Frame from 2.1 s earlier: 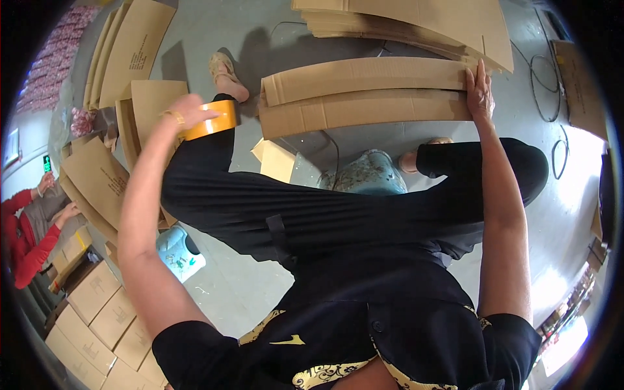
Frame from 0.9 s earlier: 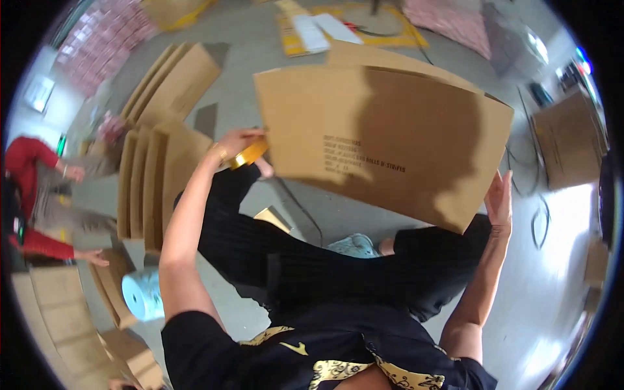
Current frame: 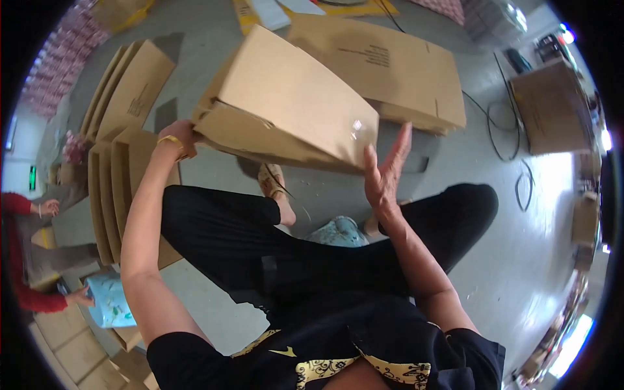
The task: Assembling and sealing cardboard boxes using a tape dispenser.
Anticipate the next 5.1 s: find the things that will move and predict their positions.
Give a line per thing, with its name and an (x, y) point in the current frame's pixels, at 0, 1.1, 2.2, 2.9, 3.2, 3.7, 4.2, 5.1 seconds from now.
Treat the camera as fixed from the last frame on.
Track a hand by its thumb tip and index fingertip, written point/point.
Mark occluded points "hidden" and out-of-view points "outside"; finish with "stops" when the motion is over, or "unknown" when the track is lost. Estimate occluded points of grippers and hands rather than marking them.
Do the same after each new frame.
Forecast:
brown cardboard box: (288, 105) (208, 93) (208, 93) (208, 93) (208, 93) (203, 84) (207, 109) (145, 175)
brown cardboard box: (385, 68) (376, 71) (401, 87) (364, 148) (356, 140) (342, 140) (336, 141) (337, 158)
left hand: (196, 150)/(194, 138) (174, 189)/(179, 177) (214, 170)/(195, 158) (137, 205)/(130, 203) (207, 137)/(197, 122) (195, 123)/(186, 101) (214, 112)/(209, 116) (291, 156)/(302, 133)
right hand: (369, 149)/(403, 126) (445, 113)/(457, 117) (464, 173)/(460, 163) (450, 174)/(449, 173) (437, 189)/(436, 186) (440, 169)/(439, 166) (439, 163)/(442, 162) (436, 169)/(437, 161)

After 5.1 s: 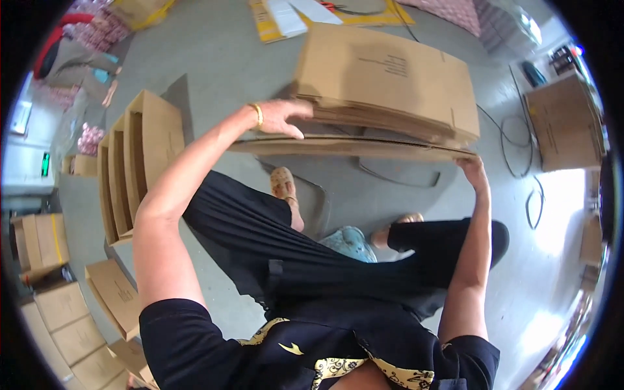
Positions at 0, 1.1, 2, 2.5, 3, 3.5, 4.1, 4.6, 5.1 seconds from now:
brown cardboard box: (351, 148) (372, 149) (366, 160) (381, 155) (376, 162) (375, 166) (381, 152) (381, 158) (383, 150)
left hand: (300, 138)/(313, 115) (280, 107)/(274, 104) (317, 93)/(312, 96) (287, 101)/(284, 102) (318, 131)/(298, 116) (296, 137)/(282, 134) (334, 130)/(323, 121) (347, 157)/(341, 143) (340, 151)/(349, 146)
right hand: (456, 161)/(456, 153) (438, 176)/(434, 172) (431, 205)/(426, 201) (471, 173)/(486, 165) (444, 177)/(444, 176) (429, 191)/(435, 193) (424, 162)/(427, 169) (391, 173)/(398, 172) (375, 115)/(366, 100)

